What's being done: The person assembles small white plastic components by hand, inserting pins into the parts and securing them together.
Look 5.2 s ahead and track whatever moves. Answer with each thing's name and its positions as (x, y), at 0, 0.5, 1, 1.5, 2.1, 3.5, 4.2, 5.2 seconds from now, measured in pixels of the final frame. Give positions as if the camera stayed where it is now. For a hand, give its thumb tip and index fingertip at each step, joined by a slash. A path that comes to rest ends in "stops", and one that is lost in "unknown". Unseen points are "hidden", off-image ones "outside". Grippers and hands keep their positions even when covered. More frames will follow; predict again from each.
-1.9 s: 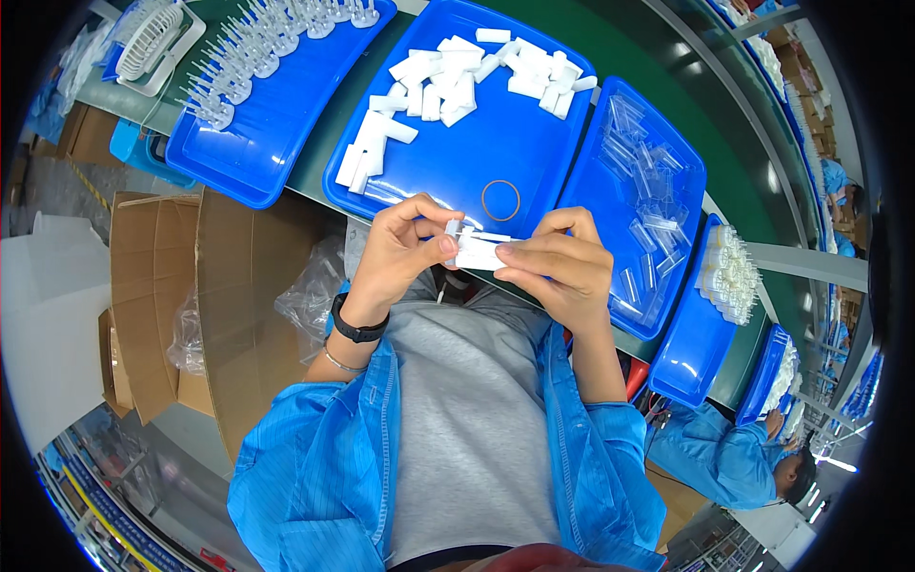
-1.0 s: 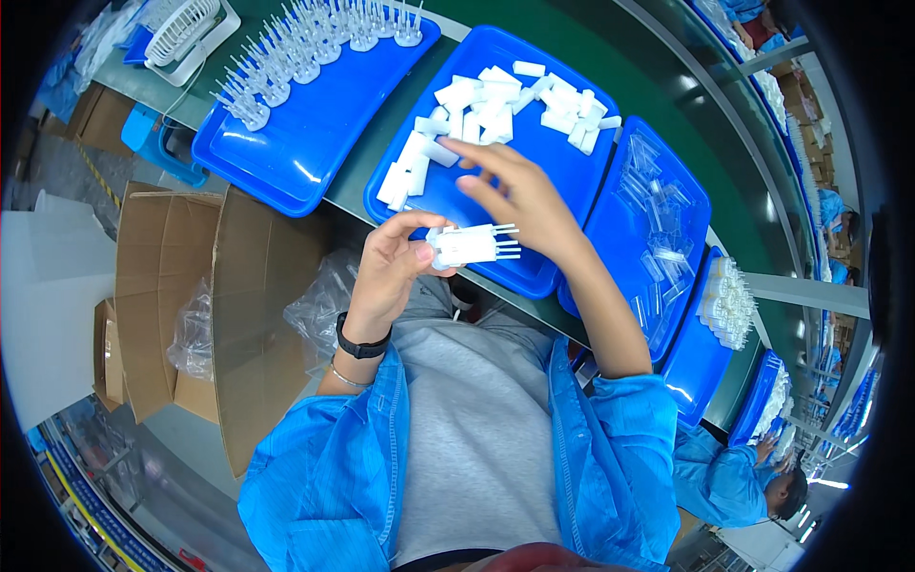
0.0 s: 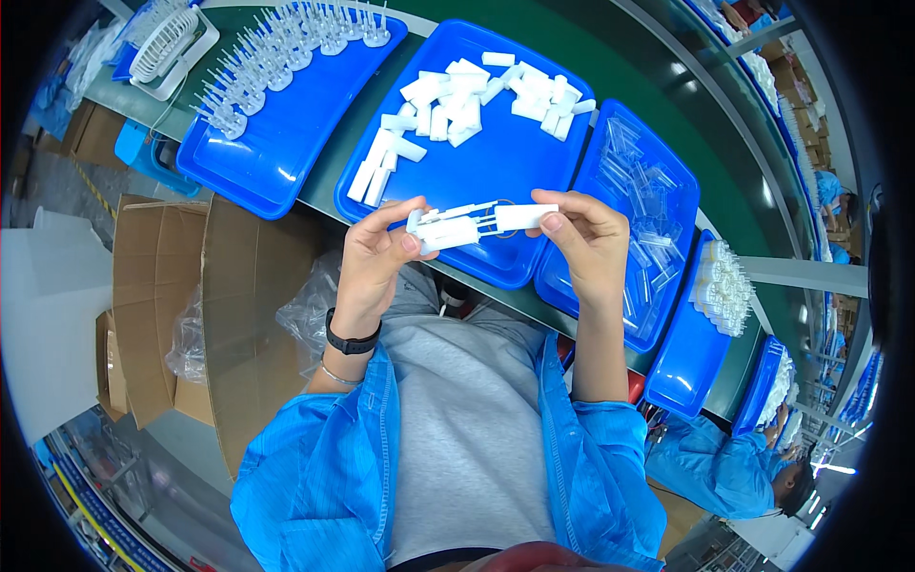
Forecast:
white round-base pin holder: (440, 229) (460, 242) (453, 242) (455, 241) (464, 249) (429, 223) (444, 230) (449, 241)
white plastic block: (450, 237) (471, 255) (464, 255) (466, 252) (477, 262) hidden hidden hidden
white plastic block: (525, 216) (516, 230) (525, 231) (523, 234) (499, 240) (440, 224) (455, 239) hidden
white plastic block: hidden hidden hidden hidden hidden (499, 144) (505, 205) (466, 233)
left hand: (412, 237)/(421, 198) (445, 265)/(441, 217) (437, 264)/(435, 215) (440, 262)/(436, 214) (450, 269)/(449, 223) (399, 229)/(407, 196) (427, 250)/(423, 204) (431, 254)/(429, 209)
right hand: (541, 215)/(538, 188) (533, 214)/(527, 211) (547, 216)/(540, 211) (545, 223)/(538, 218) (518, 238)/(513, 212) (512, 144)/(509, 132) (523, 193)/(512, 185) (493, 234)/(482, 209)

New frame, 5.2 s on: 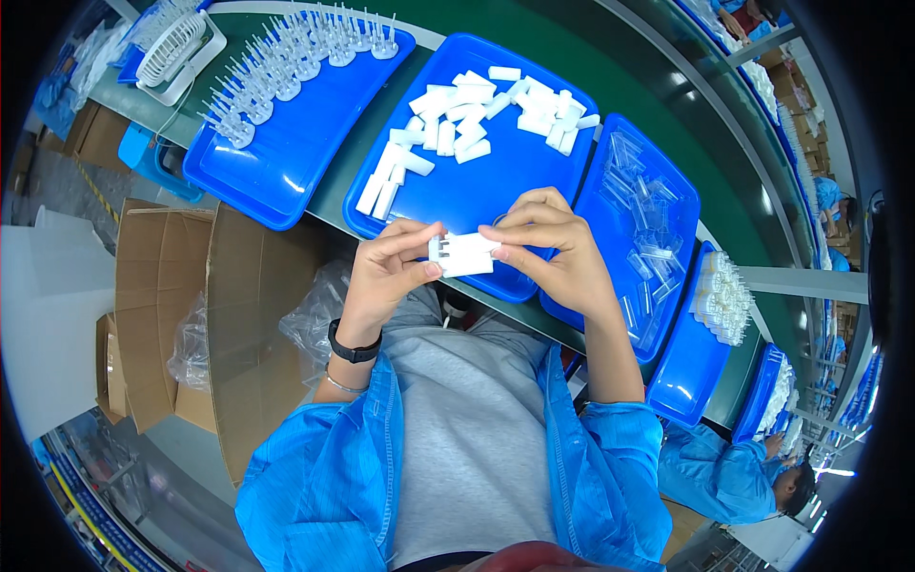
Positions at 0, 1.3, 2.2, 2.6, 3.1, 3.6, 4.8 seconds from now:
white round-base pin holder: (456, 255) (431, 232) (451, 250) (455, 256) (446, 245) (448, 258) (451, 251)
white plastic block: (473, 247) (438, 227) hidden hidden hidden hidden hidden
white plastic block: hidden (499, 191) (498, 224) (466, 244) (456, 230) (450, 249) (454, 241)
left hand: (438, 268)/(437, 223) (407, 238)/(408, 205) (434, 268)/(431, 222) (440, 274)/(438, 233) (431, 263)/(425, 216) (436, 277)/(435, 232) (433, 267)/(433, 223)
right hand: (500, 248)/(489, 224) (515, 192)/(506, 179) (515, 204)/(502, 208) (477, 236)/(473, 226) (481, 231)/(475, 213) (474, 252)/(468, 236) (492, 213)/(482, 195)

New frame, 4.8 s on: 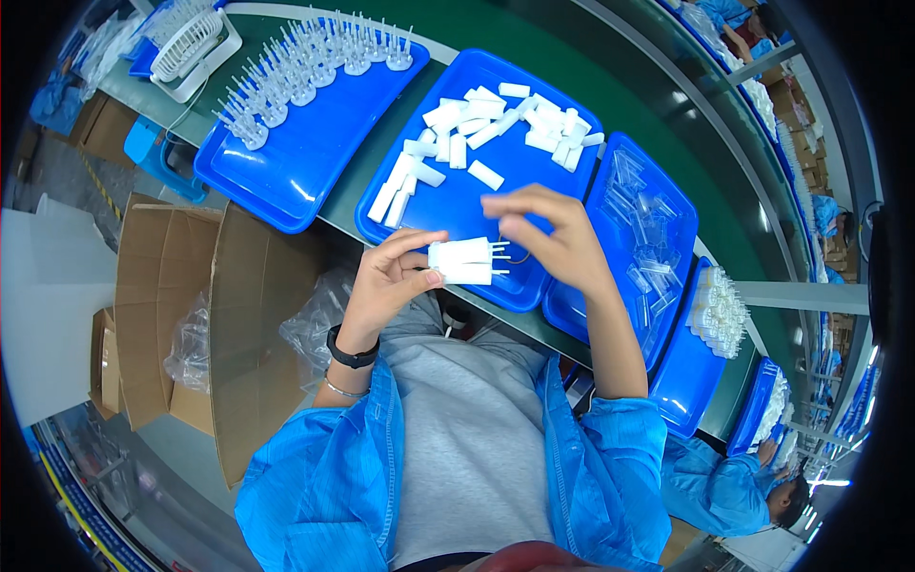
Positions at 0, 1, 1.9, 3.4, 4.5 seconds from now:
white round-base pin holder: (459, 262) (450, 245) (465, 263) (437, 236) (424, 231)
white plastic block: (486, 174) (519, 222) (477, 249) hidden hidden
white plastic block: hidden hidden hidden (501, 197) (528, 215)
left hand: (441, 276)/(443, 234) (435, 264)/(427, 226) (452, 282)/(451, 237) (416, 249)/(414, 214) (397, 240)/(417, 210)
right hand: (500, 225)/(492, 208) (519, 234)/(530, 216) (509, 263)/(498, 251) (509, 210)/(507, 190) (538, 231)/(532, 212)

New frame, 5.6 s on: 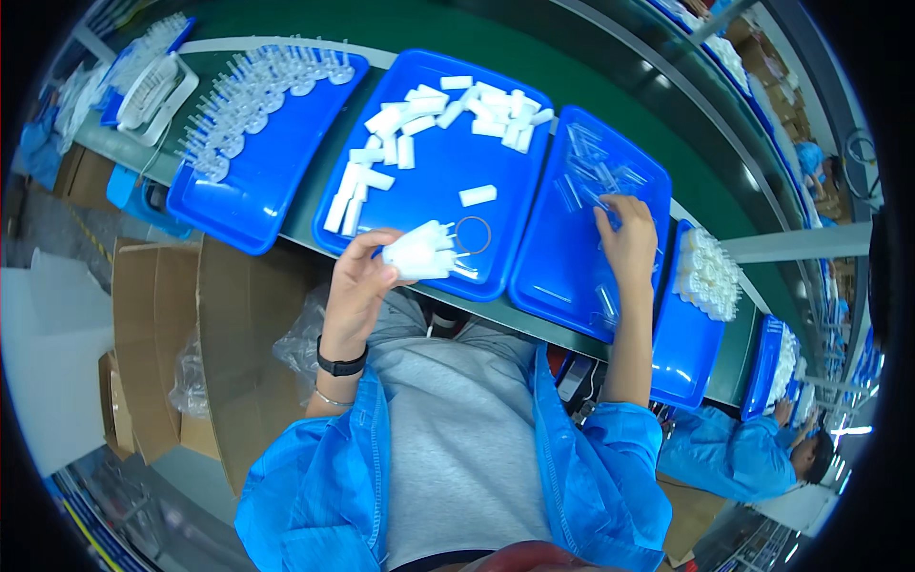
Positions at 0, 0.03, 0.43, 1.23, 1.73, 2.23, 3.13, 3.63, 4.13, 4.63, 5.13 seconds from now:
white round-base pin holder: (419, 253) (419, 252) (422, 255) (426, 261) (424, 264) (427, 269) (430, 266) (427, 267) (419, 253) (428, 272) (425, 261)
clear plastic sleeve: (602, 204) (600, 202) (488, 251) (457, 258) (452, 256) (456, 253) (470, 259) (463, 265) (471, 248) (451, 260) (431, 253)
left hand: (393, 268)/(393, 236) (395, 270)/(393, 237) (401, 265)/(404, 241) (429, 278)/(421, 246) (425, 279)/(417, 254) (427, 280)/(426, 253) (433, 282)/(426, 257) (430, 279)/(427, 259) (414, 268)/(410, 229) (392, 270)/(406, 243) (410, 276)/(404, 246)
right hand: (600, 211)/(606, 199) (602, 210)/(607, 200) (505, 266)/(503, 231) (459, 279)/(460, 257) (465, 274)/(457, 240) (457, 272)/(458, 237) (475, 275)/(474, 237) (471, 285)/(474, 250) (480, 265)/(480, 235) (456, 276)/(450, 243) (479, 269)/(471, 237)

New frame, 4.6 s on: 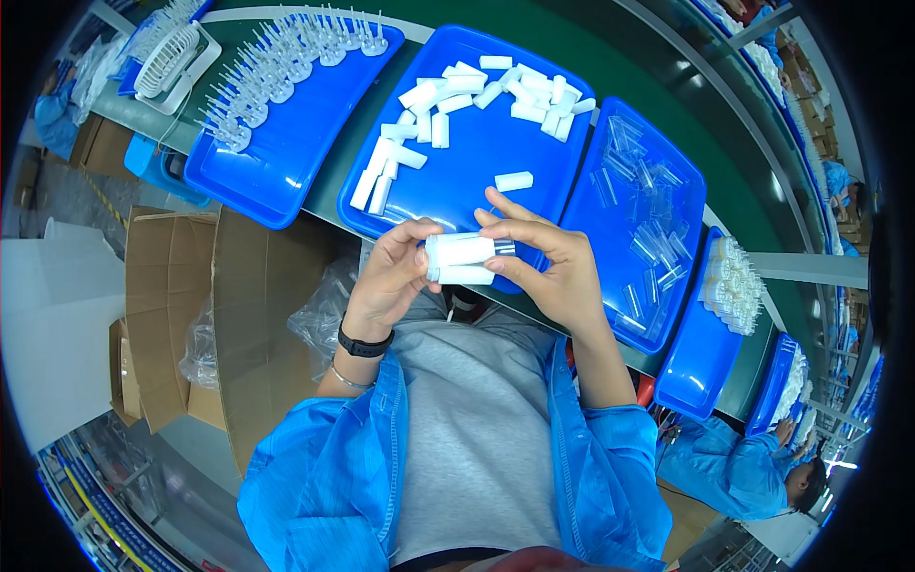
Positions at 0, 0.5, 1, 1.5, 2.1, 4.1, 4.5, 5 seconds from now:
clear plastic sleeve: (485, 249) (463, 239) hidden hidden hidden hidden hidden hidden
clear plastic sleeve: hidden hidden (608, 182) (524, 250) (500, 252) (499, 267) (500, 269) (514, 259)
left hand: (421, 254)/(438, 227) (439, 261)/(435, 229) (450, 267)/(449, 228) (457, 275)/(462, 238) (471, 276)/(469, 247) (471, 273)/(468, 253) (471, 276)/(470, 256) (460, 268)/(464, 233)
right hand: (488, 266)/(485, 231) (512, 260)/(507, 226) (608, 201)/(611, 177) (538, 260)/(527, 232) (500, 277)/(500, 240) (512, 283)/(518, 270) (510, 284)/(515, 275) (522, 271)/(522, 239)

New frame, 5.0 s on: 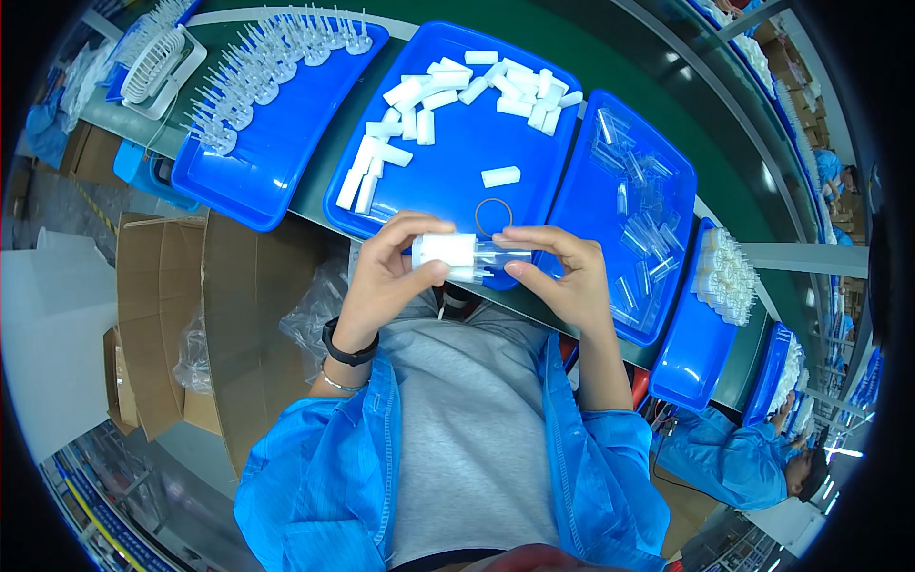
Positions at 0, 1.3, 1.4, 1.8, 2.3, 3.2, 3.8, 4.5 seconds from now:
clear plastic sleeve: hidden hidden (628, 171) (605, 188) (516, 247) (482, 252) (492, 254) (494, 251)
left hand: (447, 265)/(451, 230) (430, 258)/(432, 221) (427, 257)/(432, 214) (439, 260)/(443, 212) (453, 271)/(455, 231) (463, 271)/(459, 237) (462, 277)/(457, 246) (454, 271)/(449, 242)
right hand: (511, 267)/(510, 235) (630, 184)/(641, 156) (629, 182)/(639, 161) (602, 186)/(604, 152) (511, 262)/(501, 232) (478, 275)/(475, 235) (500, 269)/(502, 242) (504, 272)/(506, 236)

